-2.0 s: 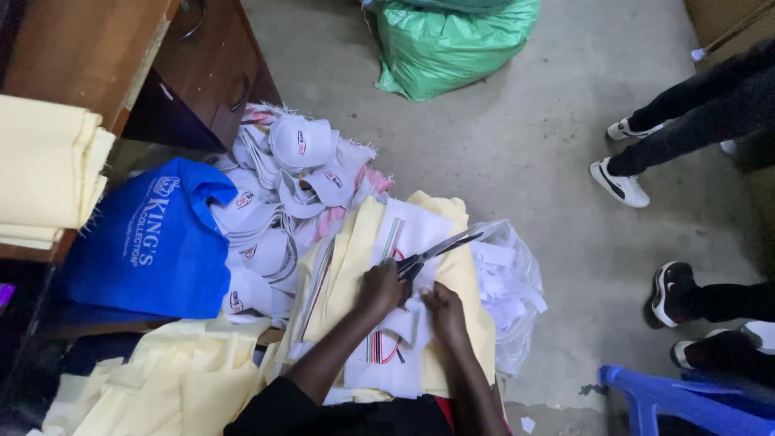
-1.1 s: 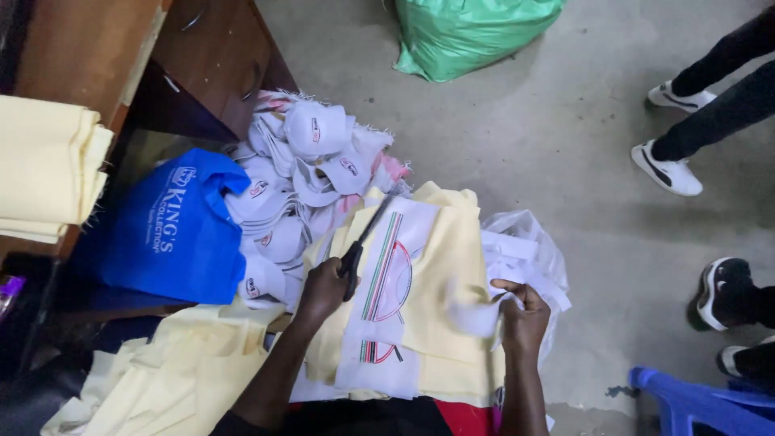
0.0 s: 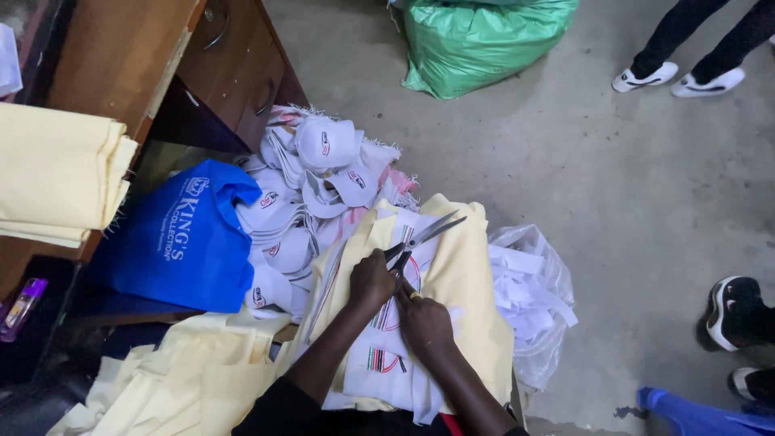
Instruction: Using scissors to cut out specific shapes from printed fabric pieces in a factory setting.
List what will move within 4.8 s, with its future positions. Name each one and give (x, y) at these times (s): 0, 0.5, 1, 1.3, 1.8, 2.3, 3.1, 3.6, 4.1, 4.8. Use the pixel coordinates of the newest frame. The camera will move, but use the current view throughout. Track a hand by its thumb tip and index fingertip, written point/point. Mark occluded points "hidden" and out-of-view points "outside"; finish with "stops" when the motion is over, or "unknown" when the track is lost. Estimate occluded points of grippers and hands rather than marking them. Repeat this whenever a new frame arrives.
black-handled scissors: (408, 247) (286, 207) (318, 238) (451, 295) (391, 320) (393, 269) (419, 292) (352, 362) (360, 370) (375, 335)
yellow embroidered fabric piece: (412, 279) (409, 294) (401, 278) (401, 278) (409, 274) (419, 273) (455, 335) (458, 322) (462, 323) (435, 315)
white backing strip: hidden (422, 395) (421, 377) (441, 404) (450, 369) (439, 382) (382, 420) (394, 363) (397, 367) (376, 386)
left hand: (394, 273)/(382, 265) (278, 247)/(272, 241) (319, 278)/(315, 256) (428, 337)/(423, 323) (359, 336)/(361, 322) (378, 307)/(380, 296) (399, 348)/(416, 326) (337, 412)/(319, 418) (331, 429)/(321, 427) (351, 393)/(352, 381)
right hand: (407, 307)/(396, 281) (409, 316)/(396, 287) (412, 294)/(406, 274) (447, 307)/(446, 320) (456, 316)/(465, 315) (396, 324)/(401, 314) (396, 344)/(391, 361) (428, 291)/(422, 299) (431, 292)/(425, 302) (389, 329)/(390, 347)

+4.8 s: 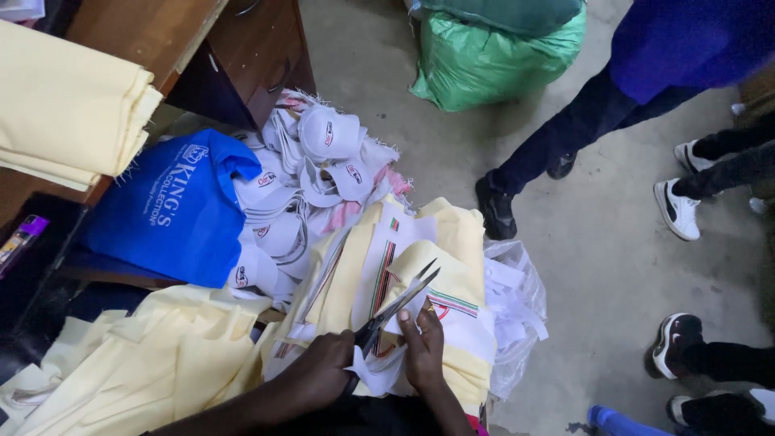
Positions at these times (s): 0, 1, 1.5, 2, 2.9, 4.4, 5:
black-handled scissors: (381, 319) (430, 287) (384, 303) (390, 282) (354, 376) (308, 361) (339, 346)
yellow embroidered fabric piece: (442, 305) (444, 312) (443, 310) (442, 311) (451, 294) (432, 291) (426, 292)
white backing strip: (381, 366) hidden hidden (426, 297) (396, 358) (377, 362) (364, 368)
left hand: (353, 371)/(354, 360) (395, 306)/(396, 303) (366, 348)/(365, 340) (405, 341)/(410, 318) (326, 420)/(327, 421) (281, 409)/(282, 405) (324, 382)/(313, 378)
right hand: (403, 312)/(399, 330) (530, 341)/(535, 307) (479, 257)/(490, 280) (432, 308)/(443, 327) (424, 299)/(445, 335) (385, 296)/(397, 334) (377, 324)/(399, 353)

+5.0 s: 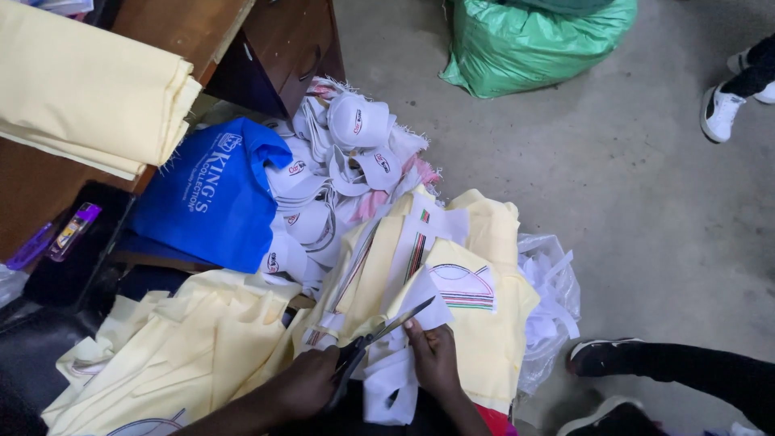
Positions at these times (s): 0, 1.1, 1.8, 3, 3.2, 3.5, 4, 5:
black-handled scissors: (369, 339) (420, 241) (488, 260) (429, 235) (425, 239) (417, 245) (399, 235) (453, 282)
yellow embroidered fabric piece: (460, 291) (444, 283) (445, 287) (189, 347) stops
yellow embroidered fabric piece: (412, 260) (412, 260) (412, 260) (412, 260) (412, 260) (412, 260) (412, 260) (431, 314)
white backing strip: (395, 363) (424, 360) (504, 360) hidden hidden hidden hidden hidden
white backing strip: hidden hidden hidden (439, 405) (439, 405) (439, 405) (445, 385) (567, 380)
left hand: (355, 374)/(344, 369) (415, 284)/(396, 241) (463, 275)/(466, 256) (403, 266)/(396, 258) (403, 267)/(396, 259) (395, 265)/(388, 245) (394, 274)/(388, 262) (421, 303)/(420, 280)
right hand: (409, 321)/(430, 351) (442, 320)/(431, 321) (536, 297)/(519, 322) (412, 304)/(411, 286) (414, 305)/(411, 277) (424, 313)/(413, 281) (458, 305)/(464, 306) (612, 338)/(598, 342)

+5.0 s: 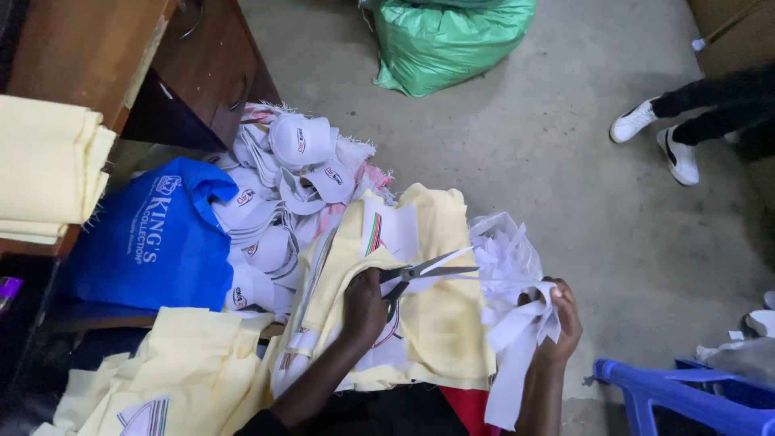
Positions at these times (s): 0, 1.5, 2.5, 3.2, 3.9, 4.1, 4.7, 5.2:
black-handled scissors: (412, 274) (399, 286) (460, 269) (357, 229) (373, 173) (348, 191) (248, 256) (262, 260)
yellow embroidered fabric piece: (394, 309) (401, 289) (401, 289) (396, 273) (386, 284) (367, 291) (358, 267) (379, 263)
white backing strip: (521, 339) (449, 364) (462, 328) (479, 274) hidden hidden hidden hidden
left hand: (386, 302)/(379, 279) (370, 309)/(364, 303) (454, 313)/(459, 291) (374, 257)/(373, 245) (374, 205)/(371, 196) (342, 223)/(340, 215) (293, 277)/(286, 280) (304, 284)/(299, 285)
right hand: (554, 292)/(544, 299) (440, 301)/(438, 301) (475, 288)/(479, 279) (469, 288)/(476, 277) (439, 299)/(436, 289) (367, 333)/(391, 329) (389, 285)/(389, 259) (462, 211)/(456, 213)

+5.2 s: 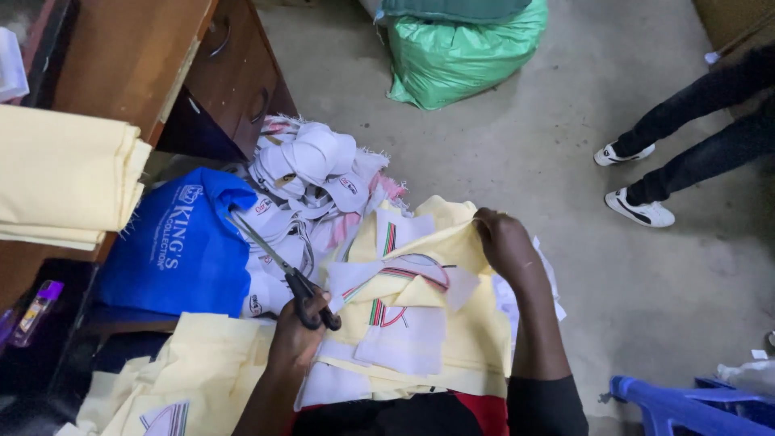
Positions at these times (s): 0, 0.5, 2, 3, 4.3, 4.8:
black-handled scissors: (288, 270) (298, 296) (317, 359) (326, 381) (342, 341) (347, 321)
yellow embroidered fabric piece: (402, 275) (403, 304) (418, 301) (416, 295) (414, 290) (414, 288)
left hand: (328, 295)/(323, 295) (330, 325)/(323, 321) (314, 412)/(318, 413) outside/(307, 435) (335, 391)/(325, 401) (341, 364)/(333, 376)
right hand: (484, 225)/(477, 226) (448, 220)/(441, 206) (348, 342)/(343, 331) (367, 317)/(383, 333) (366, 345)/(381, 358) (368, 345)/(384, 355)

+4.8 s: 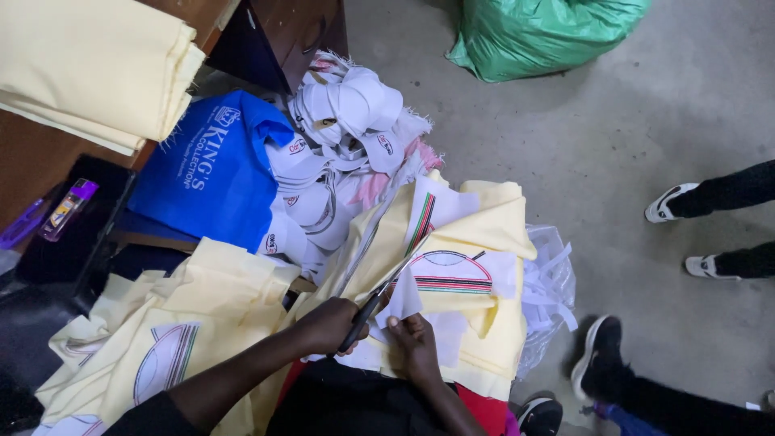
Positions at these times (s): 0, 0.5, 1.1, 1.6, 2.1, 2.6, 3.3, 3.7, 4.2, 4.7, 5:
black-handled scissors: (379, 293) (378, 269) (410, 271) (424, 245) (390, 258) (383, 255) (370, 316) (356, 314) (350, 349) (357, 318) (359, 309)
yellow embroidered fabric piece: (451, 274) (447, 272) (438, 275) (568, 276) (465, 256) (442, 274) (437, 255) stops
left hand: (365, 334)/(356, 345) (362, 308)/(352, 320) (394, 319)/(387, 318) (423, 302)/(425, 288) (394, 307)/(391, 302) (394, 297)/(390, 290) (352, 373)/(355, 378) (355, 361)/(353, 377) (338, 399)/(329, 407) (349, 375)/(345, 385) (350, 354)/(345, 367)
right hand: (390, 319)/(404, 332) (397, 321)/(391, 309) (498, 264)/(506, 268) (659, 229)/(639, 217) (462, 289)/(445, 296) (435, 326)/(445, 333) (395, 267)/(392, 290) (403, 264)/(407, 284) (402, 251)/(392, 261) (392, 262)/(385, 275) (391, 265)/(378, 269)

